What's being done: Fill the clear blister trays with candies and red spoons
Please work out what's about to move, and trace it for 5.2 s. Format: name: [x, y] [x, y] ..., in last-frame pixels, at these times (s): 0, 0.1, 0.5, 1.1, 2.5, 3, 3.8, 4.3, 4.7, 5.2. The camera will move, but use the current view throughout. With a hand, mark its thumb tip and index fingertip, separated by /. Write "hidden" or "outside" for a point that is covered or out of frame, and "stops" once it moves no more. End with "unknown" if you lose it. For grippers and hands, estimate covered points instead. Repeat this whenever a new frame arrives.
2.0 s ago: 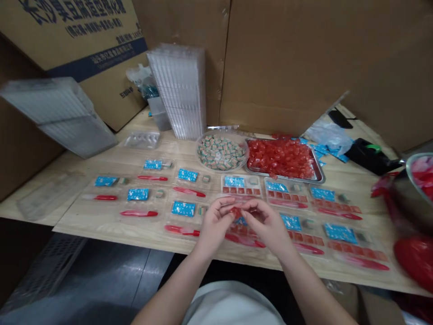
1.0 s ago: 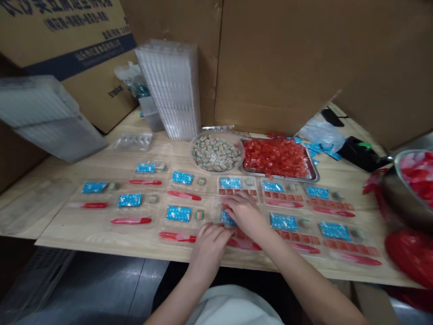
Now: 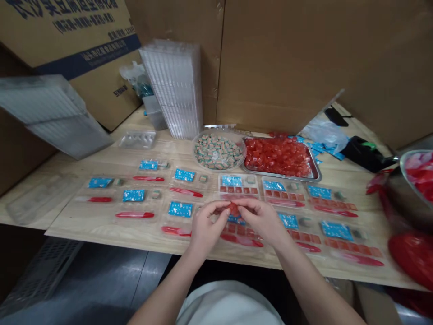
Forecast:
small clear candy blister strip: hidden hidden hidden hidden hidden hidden [233, 134] [222, 155] [215, 183] [189, 195]
bunch of red candies: [233, 209] [228, 210] [233, 211] [216, 205] hidden hidden hidden hidden hidden hidden
left hand: [227, 211]/[229, 205] [224, 210]/[227, 206] [225, 218]/[230, 212] [224, 230]/[227, 229] [166, 215]/[160, 196] [167, 215]/[160, 195] [183, 223]/[188, 215] [212, 168]/[206, 156] [200, 176]/[201, 176] [183, 181]/[181, 181]
right hand: [237, 209]/[229, 204] [235, 213]/[227, 204] [236, 211]/[233, 207] [219, 204]/[218, 207] [218, 233]/[212, 221] [219, 232]/[212, 220] [241, 132]/[240, 133] [259, 163]/[253, 161] [253, 175]/[244, 175] [249, 156]/[248, 149]

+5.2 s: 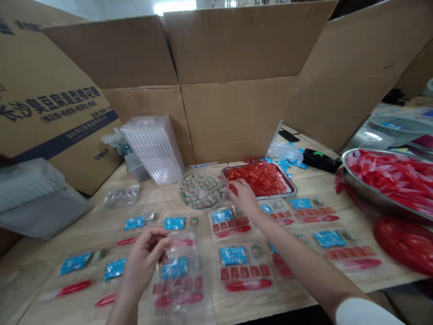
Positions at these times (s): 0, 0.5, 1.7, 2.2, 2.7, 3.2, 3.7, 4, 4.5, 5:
small clear candy blister strip: [179, 248] [232, 215] [238, 260] hidden hidden hidden hidden hidden [232, 241] [232, 241]
bunch of red candies: hidden hidden hidden [254, 189] [252, 205] [235, 243] [238, 249] [240, 230] hidden hidden
left hand: [171, 234]/[169, 234] [241, 232]/[247, 223] [224, 286]/[224, 289] [231, 287]/[236, 276] [224, 287]/[231, 288] [224, 277]/[229, 270] [236, 257]/[238, 256] [240, 280]/[244, 274] [238, 285]/[244, 279] [237, 283]/[243, 277]
right hand: [229, 188]/[227, 181] [257, 181]/[253, 176] [254, 250]/[252, 250] [255, 191]/[252, 191] [254, 206]/[250, 205] [238, 246]/[233, 248] [243, 252]/[236, 247] [241, 234]/[239, 232] [237, 204]/[236, 203] [243, 206]/[242, 205]

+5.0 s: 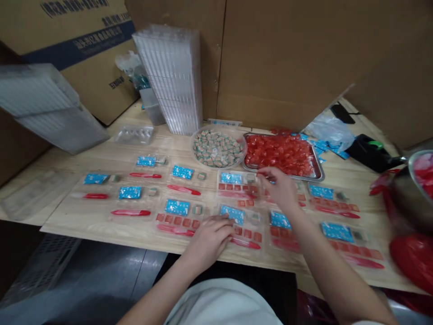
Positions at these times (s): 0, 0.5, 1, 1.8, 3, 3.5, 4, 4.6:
bunch of red candies: hidden hidden [259, 173] [228, 212] hidden hidden hidden hidden
left hand: [231, 238]/[238, 235] [232, 238]/[236, 238] [232, 238]/[236, 238] [228, 217]/[223, 215] [224, 237]/[233, 232] [225, 237]/[232, 234] [240, 208]/[241, 201] [229, 231]/[229, 230]
right hand: [260, 176]/[258, 175] [239, 209]/[232, 205] [260, 173]/[258, 175] [231, 221]/[229, 208] [222, 208]/[221, 211] [262, 160]/[262, 159] [241, 204]/[240, 199] [237, 204]/[232, 198]

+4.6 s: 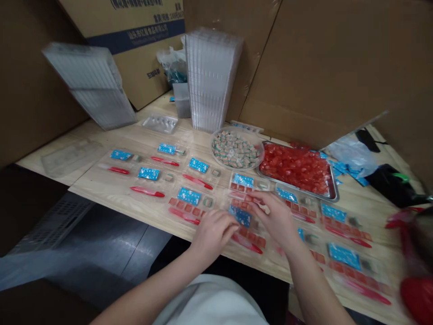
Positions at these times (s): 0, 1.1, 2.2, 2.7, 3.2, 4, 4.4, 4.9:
small clear candy blister strip: hidden [234, 211] [205, 175] [206, 179] [202, 177] stops
small clear candy blister strip: hidden hidden hidden hidden hidden [227, 204] [262, 189] hidden
bunch of red candies: hidden hidden hidden hidden hidden hidden [292, 175] [278, 198]
left hand: [238, 227]/[237, 226] [227, 221]/[223, 194] [209, 185]/[210, 172] [210, 191]/[213, 177] [207, 193]/[214, 185] [236, 195]/[233, 188] [255, 206]/[269, 203] [268, 204]/[265, 198]
right hand: [249, 204]/[245, 197] [267, 231]/[258, 222] [239, 212]/[233, 203] [236, 204]/[229, 199] [260, 126]/[255, 120] [298, 213]/[290, 209] [292, 174]/[292, 169] [284, 204]/[285, 191]

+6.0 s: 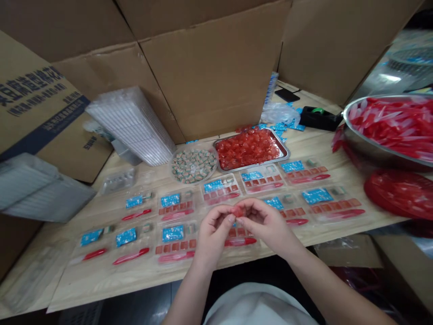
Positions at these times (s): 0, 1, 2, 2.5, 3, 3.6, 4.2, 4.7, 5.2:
bunch of red candies: [237, 211] [230, 210] [228, 211] [213, 212] [224, 226] [232, 230] [234, 227] [234, 226] [242, 227]
left hand: [234, 215]/[235, 211] [227, 214]/[231, 205] [224, 210]/[227, 202] [214, 213]/[212, 204] [222, 225]/[222, 219] [232, 230]/[233, 225] [235, 226]/[235, 222] [235, 225]/[234, 221] [241, 225]/[240, 221]
right hand: [238, 217]/[236, 211] [238, 220]/[230, 215] [247, 207]/[242, 204] [261, 220]/[259, 222] [284, 244]/[278, 240] [288, 235]/[286, 236] [275, 223]/[271, 219] [279, 219]/[280, 221] [356, 253]/[357, 260]

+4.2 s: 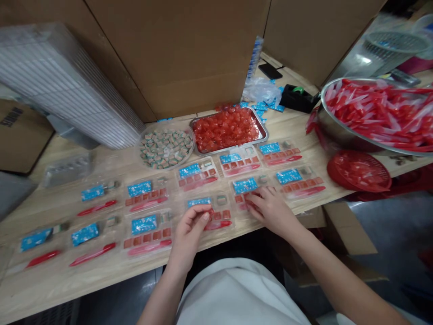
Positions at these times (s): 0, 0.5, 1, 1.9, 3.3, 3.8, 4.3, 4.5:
bunch of red candies: [209, 214] [209, 212] [217, 212] [226, 215] hidden hidden hidden hidden
bunch of red candies: hidden hidden hidden hidden hidden [228, 128] [194, 187] [193, 191]
left hand: [209, 214]/[210, 208] [209, 212]/[209, 207] [216, 212]/[216, 206] [224, 213]/[221, 207] [195, 213]/[201, 208] [211, 222]/[217, 218] [193, 186]/[192, 178] [189, 189]/[188, 182]
right hand: [250, 204]/[247, 201] [255, 200]/[255, 202] [316, 224]/[316, 230] unknown

